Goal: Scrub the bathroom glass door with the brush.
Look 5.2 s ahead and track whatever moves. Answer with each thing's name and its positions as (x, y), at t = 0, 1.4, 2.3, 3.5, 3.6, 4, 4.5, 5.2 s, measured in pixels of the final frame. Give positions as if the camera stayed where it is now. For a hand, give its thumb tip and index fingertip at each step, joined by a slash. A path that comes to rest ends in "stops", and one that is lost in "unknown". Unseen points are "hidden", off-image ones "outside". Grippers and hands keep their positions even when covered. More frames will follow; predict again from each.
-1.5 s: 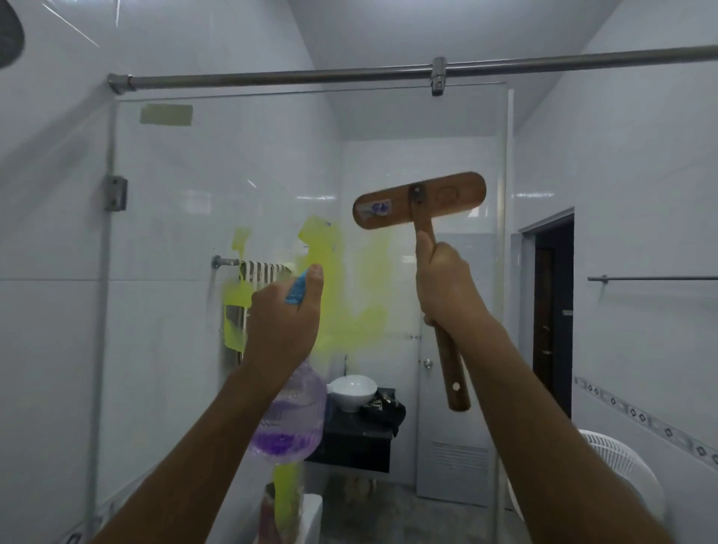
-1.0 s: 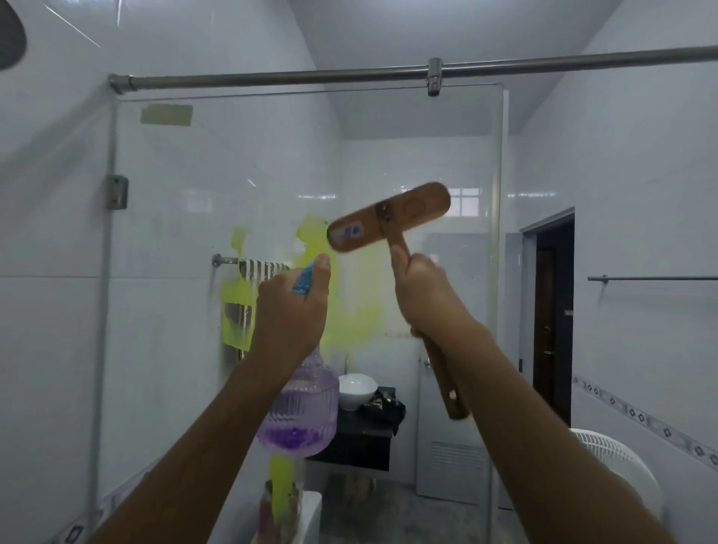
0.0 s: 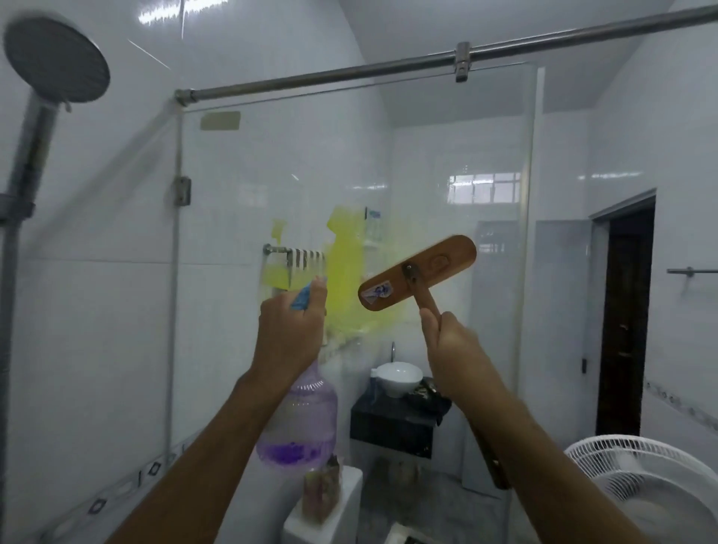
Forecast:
wooden scrub brush: (425, 299) (335, 259) (376, 211) (363, 197) (362, 218) (355, 222) (353, 222) (322, 231)
purple spray bottle with blue trigger: (300, 412) (228, 360) (254, 354) (271, 341) (269, 339) (250, 343) (250, 350) (239, 355)
left hand: (320, 272)/(319, 317) (250, 239)/(260, 277) (286, 239)/(290, 277) (294, 230)/(302, 265) (281, 227)/(293, 264) (261, 226)/(280, 265) (267, 234)/(279, 272) (248, 239)/(259, 276)
right hand: (424, 310)/(423, 334) (332, 265)/(337, 294) (371, 214)/(373, 245) (359, 194)/(364, 228) (356, 220)/(360, 250) (349, 224)/(353, 253) (347, 222)/(352, 252) (316, 235)/(322, 263)

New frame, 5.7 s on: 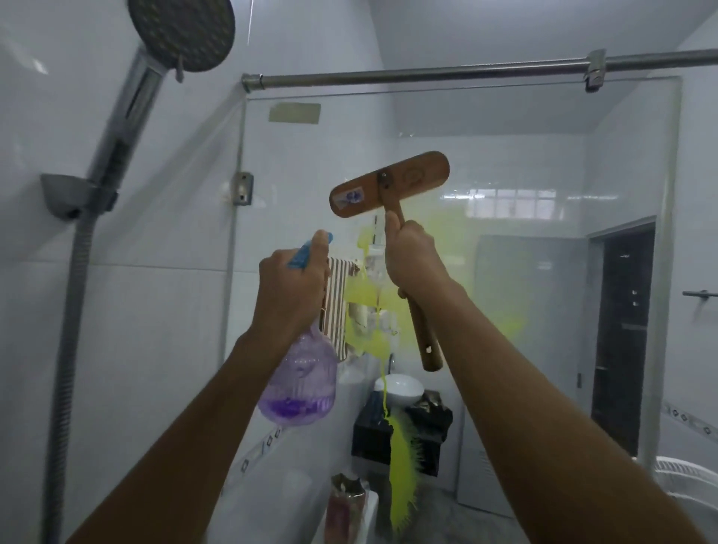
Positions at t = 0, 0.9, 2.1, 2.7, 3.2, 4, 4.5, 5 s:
wooden scrub brush: (395, 211) (358, 327) (388, 297) (498, 285) (500, 273) (455, 302) (463, 312) (459, 356)
purple spray bottle with blue trigger: (302, 369) (282, 398) (269, 418) (344, 454) (363, 437) (352, 440) (339, 451) (337, 463)
left hand: (328, 227)/(324, 270) (304, 258)/(307, 295) (299, 273)/(301, 313) (381, 309)/(385, 350) (392, 305)/(400, 341) (372, 302)/(383, 337) (357, 311)/(368, 348) (354, 323)/(360, 366)
right hand: (390, 209)/(391, 238) (356, 333)/(362, 358) (384, 304)/(387, 330) (501, 284)/(487, 318) (501, 264)/(483, 293) (449, 294)/(443, 330) (458, 306)/(454, 344) (452, 354)/(445, 387)

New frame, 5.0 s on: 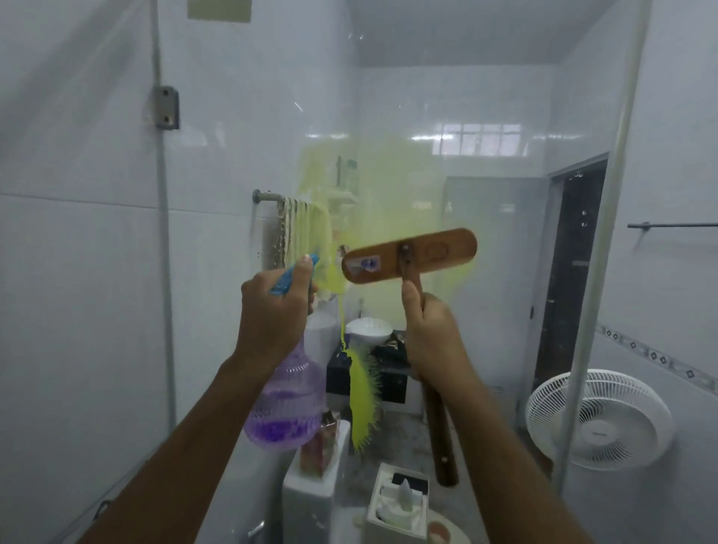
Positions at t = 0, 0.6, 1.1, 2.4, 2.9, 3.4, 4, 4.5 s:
wooden scrub brush: (413, 284) (353, 221) (331, 239) (434, 189) (435, 195) (411, 174) (358, 293) (342, 302)
purple spray bottle with blue trigger: (288, 393) (246, 404) (233, 401) (249, 407) (277, 367) (271, 364) (252, 362) (234, 374)
left hand: (302, 255)/(310, 298) (261, 267)/(273, 306) (244, 261)/(257, 298) (275, 254)/(285, 297) (280, 236)/(297, 274) (279, 223)/(292, 264) (254, 225)/(268, 266) (236, 233)/(253, 271)
right hand: (406, 282)/(399, 315) (344, 214)/(342, 251) (323, 236)/(321, 268) (428, 178)/(422, 219) (430, 188)/(426, 233) (405, 163)/(405, 208) (347, 296)/(349, 337) (331, 306)/(338, 344)

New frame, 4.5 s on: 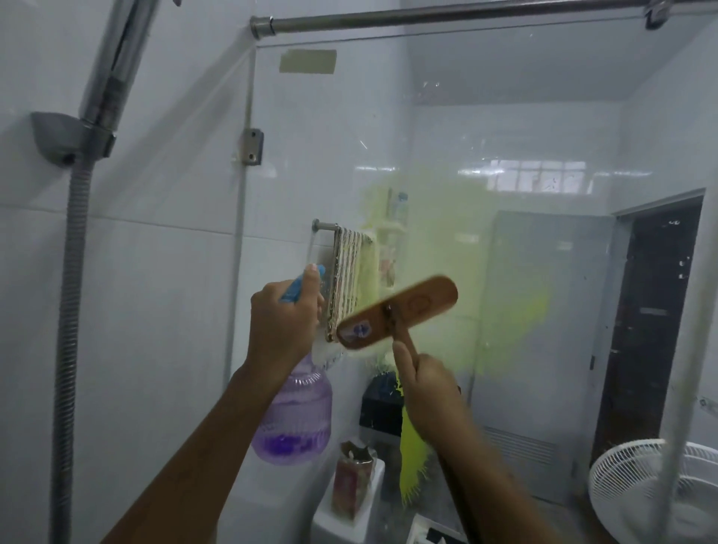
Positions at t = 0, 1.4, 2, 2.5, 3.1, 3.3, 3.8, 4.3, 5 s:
wooden scrub brush: (404, 339) (414, 259) (374, 283) (405, 271) (527, 311) (574, 279) (609, 247) (542, 427) (515, 350)
purple spray bottle with blue trigger: (296, 403) (287, 389) (283, 394) (294, 393) (355, 421) (399, 426) (454, 449) (409, 440) (371, 452)
left hand: (310, 264)/(320, 301) (299, 252)/(317, 287) (291, 246)/(311, 285) (303, 247)/(318, 285) (393, 269)/(401, 314) (446, 288)/(443, 328) (499, 299)/(501, 340) (447, 289)/(450, 332) (397, 301)/(401, 339)
right hand: (394, 342)/(397, 382) (406, 256)/(407, 298) (363, 282)/(372, 318) (394, 269)/(403, 308) (517, 310)/(509, 358) (566, 274)/(560, 322) (605, 233)/(592, 284) (532, 428)/(521, 479) (507, 348)/(499, 394)

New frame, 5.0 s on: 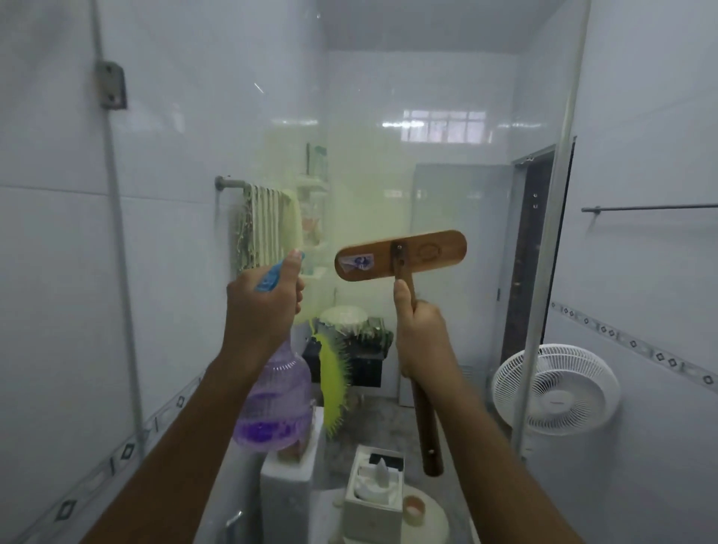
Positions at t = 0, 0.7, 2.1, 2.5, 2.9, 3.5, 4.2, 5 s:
wooden scrub brush: (405, 283) (358, 134) (363, 308) (346, 333) (337, 453) (343, 478) (353, 372) (356, 223)
purple spray bottle with blue trigger: (278, 393) (237, 312) outside (282, 543) outside outside outside (269, 447)
left hand: (292, 249)/(302, 286) (241, 161)/(259, 207) (306, 414)/(309, 450) (301, 410)/(304, 442) (273, 417)/(286, 442) (253, 417)/(267, 443) (262, 411)/(274, 442) (278, 310)/(287, 348)
right hand: (398, 282)/(395, 323) (350, 122)/(350, 168) (356, 307)/(358, 351) (339, 336)/(340, 378) (332, 459)/(320, 487) (336, 487)/(323, 511) (343, 379)/(341, 418) (348, 220)/(354, 267)

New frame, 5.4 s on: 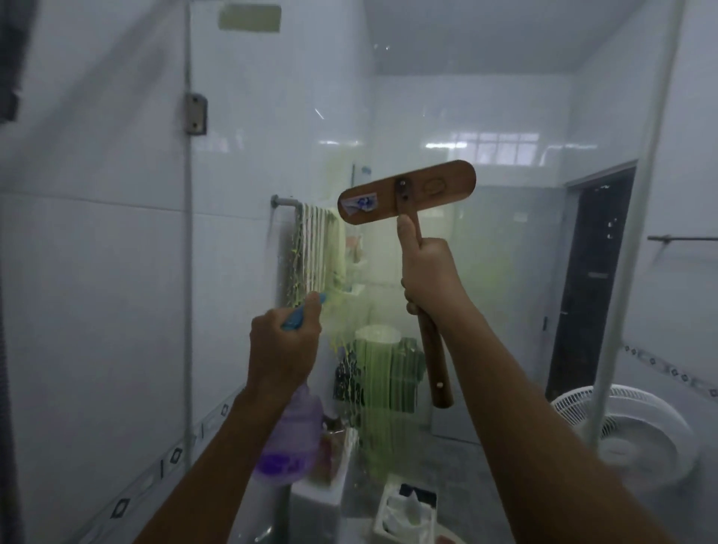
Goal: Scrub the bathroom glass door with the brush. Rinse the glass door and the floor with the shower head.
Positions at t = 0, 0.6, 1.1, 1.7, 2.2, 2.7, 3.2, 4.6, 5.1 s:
wooden scrub brush: (409, 221) (380, 374) (362, 213) (477, 205) (399, 476) outside outside outside hidden
purple spray bottle with blue trigger: (292, 428) (268, 397) (265, 404) (333, 475) outside outside outside hidden hidden
left hand: (316, 291)/(315, 332) (275, 261)/(281, 303) (276, 268)/(279, 309) (369, 334)/(352, 375) (326, 456)/(324, 492) outside outside outside (17, 542)/outside
right hand: (402, 215)/(405, 262) (371, 382)/(372, 426) (355, 209)/(356, 252) (468, 195)/(464, 242) (387, 488)/(387, 527) outside outside outside (131, 381)/(127, 355)

